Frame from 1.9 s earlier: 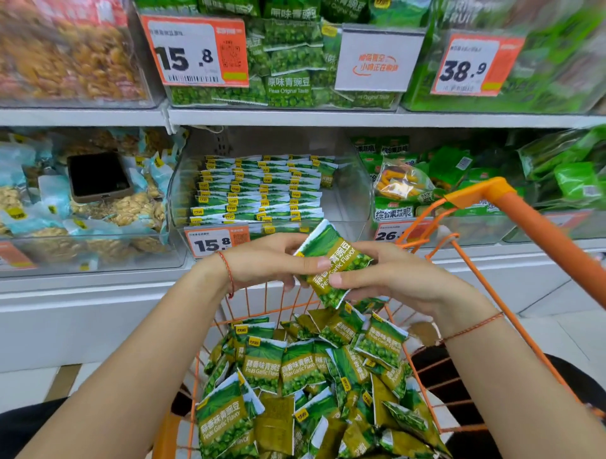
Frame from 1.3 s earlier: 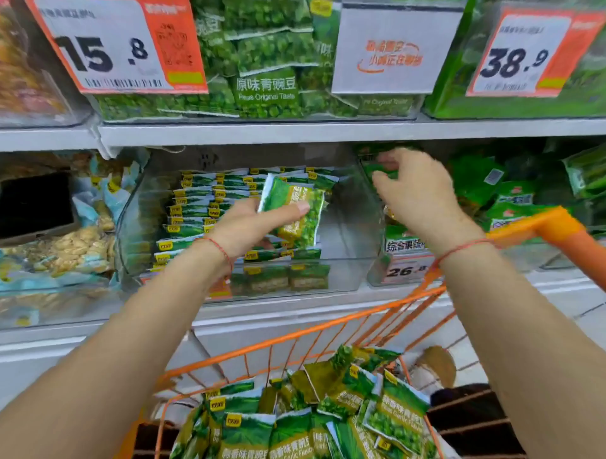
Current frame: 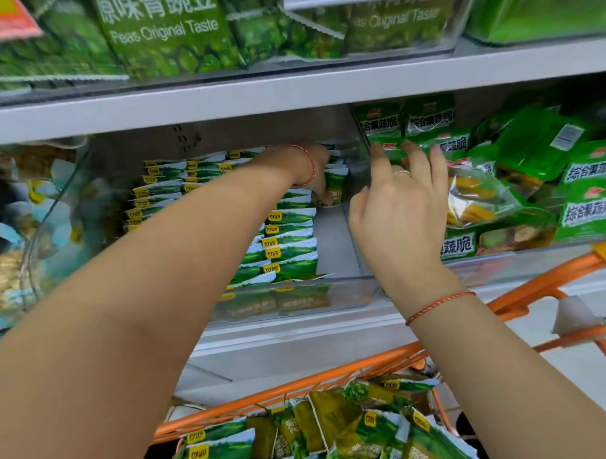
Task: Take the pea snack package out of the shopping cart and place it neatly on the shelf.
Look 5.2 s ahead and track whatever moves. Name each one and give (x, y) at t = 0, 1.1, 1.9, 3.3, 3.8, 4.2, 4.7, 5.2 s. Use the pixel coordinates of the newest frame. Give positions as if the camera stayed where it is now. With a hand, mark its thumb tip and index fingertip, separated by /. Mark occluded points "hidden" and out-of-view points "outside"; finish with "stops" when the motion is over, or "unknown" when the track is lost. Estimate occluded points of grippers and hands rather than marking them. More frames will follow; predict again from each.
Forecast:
green garlic pea snack packets: (331, 184) (325, 183) (325, 184) (331, 188) (326, 204) stops
left hand: (322, 185)/(312, 177) (309, 165)/(303, 152) (323, 156)/(309, 160) (328, 182)/(313, 170) (240, 318)/(246, 307) outside outside outside
right hand: (375, 186)/(389, 147) (373, 191)/(388, 150) (374, 191)/(388, 149) (372, 193)/(386, 153) (355, 241)/(368, 189) (362, 447)/(360, 408) (373, 454)/(383, 432) outside

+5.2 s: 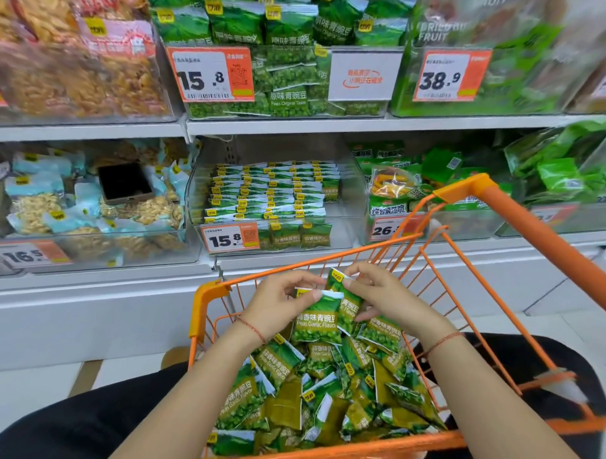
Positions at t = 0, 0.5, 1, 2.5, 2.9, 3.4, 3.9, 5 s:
green garlic pea snack packets: (322, 314) (325, 322) (346, 316) (329, 301) (331, 294) (332, 283) (308, 218) (329, 171)
left hand: (322, 290)/(327, 281) (318, 281)/(311, 275) (280, 376)/(280, 338) (321, 296)/(300, 288) (318, 296)/(303, 282) (326, 287)/(306, 267) (319, 207)/(295, 193) (336, 171)/(321, 165)
right hand: (341, 277)/(339, 279) (316, 323)/(317, 295) (336, 323)/(348, 298) (322, 313)/(319, 282) (324, 313)/(323, 273) (324, 301)/(321, 264) (311, 228)/(324, 201) (349, 188)/(367, 163)

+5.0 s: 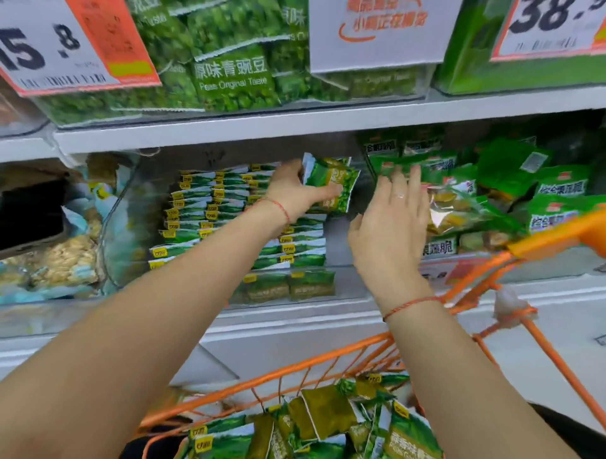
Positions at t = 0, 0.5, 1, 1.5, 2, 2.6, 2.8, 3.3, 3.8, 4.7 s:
green garlic pea snack packets: (330, 184) (337, 204) (339, 218) (335, 216) (337, 220) (336, 232) stops
green garlic pea snack packets: hidden hidden hidden hidden hidden hidden hidden hidden (283, 457) outside
left hand: (341, 183)/(319, 171) (340, 215)/(330, 199) (329, 223)/(329, 209) (335, 211)/(326, 174) (334, 206)/(323, 181) (271, 416)/(285, 406) (230, 431)/(235, 413) outside/(240, 423) outside/(287, 433) outside/(328, 451)
right hand: (361, 212)/(390, 171) (356, 211)/(386, 175) (356, 215)/(385, 177) (357, 215)/(385, 180) (359, 219)/(385, 181) (350, 262)/(335, 243) (316, 360)/(315, 376) (315, 436)/(310, 386) (316, 398)/(332, 417) outside

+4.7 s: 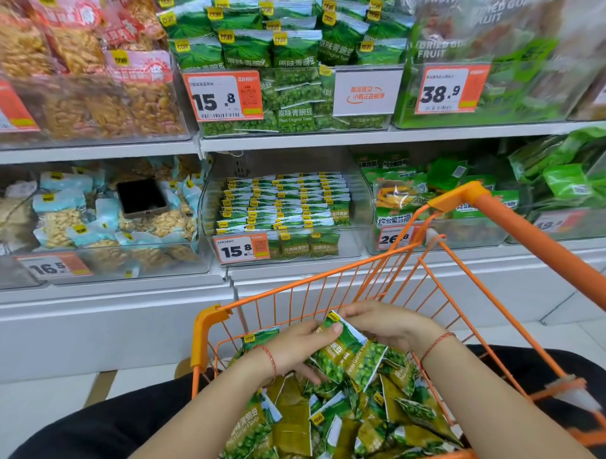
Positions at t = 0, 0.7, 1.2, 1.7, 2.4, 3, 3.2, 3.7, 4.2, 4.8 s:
green garlic pea snack packets: (345, 350) (327, 318) (333, 280) (331, 276) (332, 272) (313, 204) (331, 193) (343, 218) (343, 220) (344, 226)
left hand: (345, 323)/(340, 323) (313, 299)/(303, 292) (331, 265)/(310, 252) (330, 252)/(324, 259) (338, 285)/(343, 236) (321, 202)/(315, 200) (338, 193)/(329, 193) (349, 221)/(342, 202) (342, 223)/(332, 188) (345, 230)/(336, 198)
right hand: (330, 323)/(330, 333) (348, 274)/(359, 289) (364, 256)/(359, 263) (326, 283)/(329, 255) (329, 279)/(319, 244) (368, 194)/(373, 181) (369, 205)/(376, 183) stops

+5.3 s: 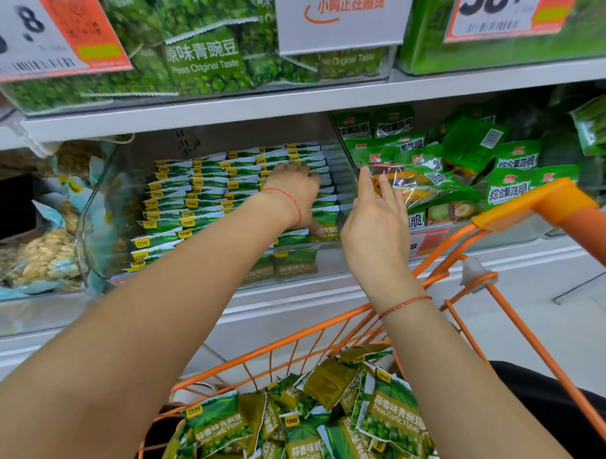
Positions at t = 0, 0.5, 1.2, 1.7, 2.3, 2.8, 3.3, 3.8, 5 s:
green garlic pea snack packets: hidden hidden (396, 399) (355, 418) (352, 405) (340, 392) (404, 348) (390, 358) (334, 410)
left hand: (324, 228)/(309, 180) (348, 371)/(345, 361) (421, 433)/(380, 389) (369, 418)/(348, 383) (337, 439)/(367, 416) (344, 408)/(309, 329) (361, 456)/(317, 438) (305, 421)/(298, 428) (331, 399)/(321, 416)
right hand: (359, 206)/(372, 162) (357, 228)/(361, 261) (419, 389)/(424, 413) (339, 390)/(358, 397) (369, 357)/(351, 334) (327, 415)/(335, 345) (402, 341)/(403, 319) (385, 354)/(404, 316) (307, 432)/(327, 357)

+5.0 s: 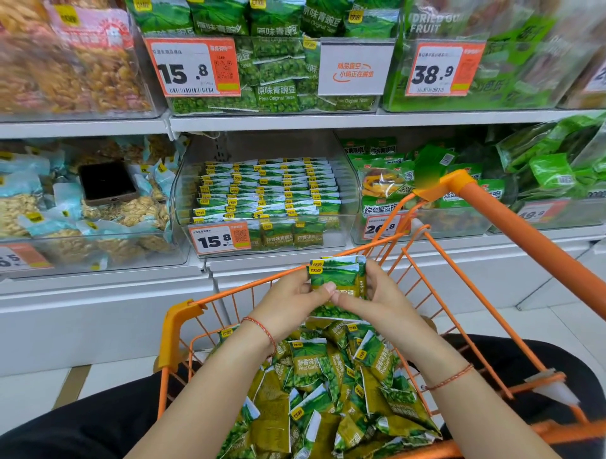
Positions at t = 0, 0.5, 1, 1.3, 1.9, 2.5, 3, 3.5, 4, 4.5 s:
green garlic pea snack packets: (338, 287) (311, 264) (304, 191) (329, 188) (336, 214) (338, 212) (334, 206) (332, 213) (335, 220) (334, 220)
left hand: (336, 282)/(331, 286) (314, 282)/(320, 217) (314, 197)/(308, 183) (333, 193)/(323, 179) (337, 222)/(330, 205) (335, 215)/(322, 207) (337, 217)/(324, 203) (334, 214)/(327, 201) (334, 222)/(322, 207) (333, 214)/(323, 201)
right hand: (323, 292)/(334, 265) (305, 270)/(296, 235) (343, 172)/(349, 176) (363, 195)/(363, 191) (366, 196)/(362, 195) (364, 193)/(361, 185) (367, 197)/(362, 191) (364, 193)/(360, 185) (363, 194)/(361, 192) (363, 194)/(359, 192)

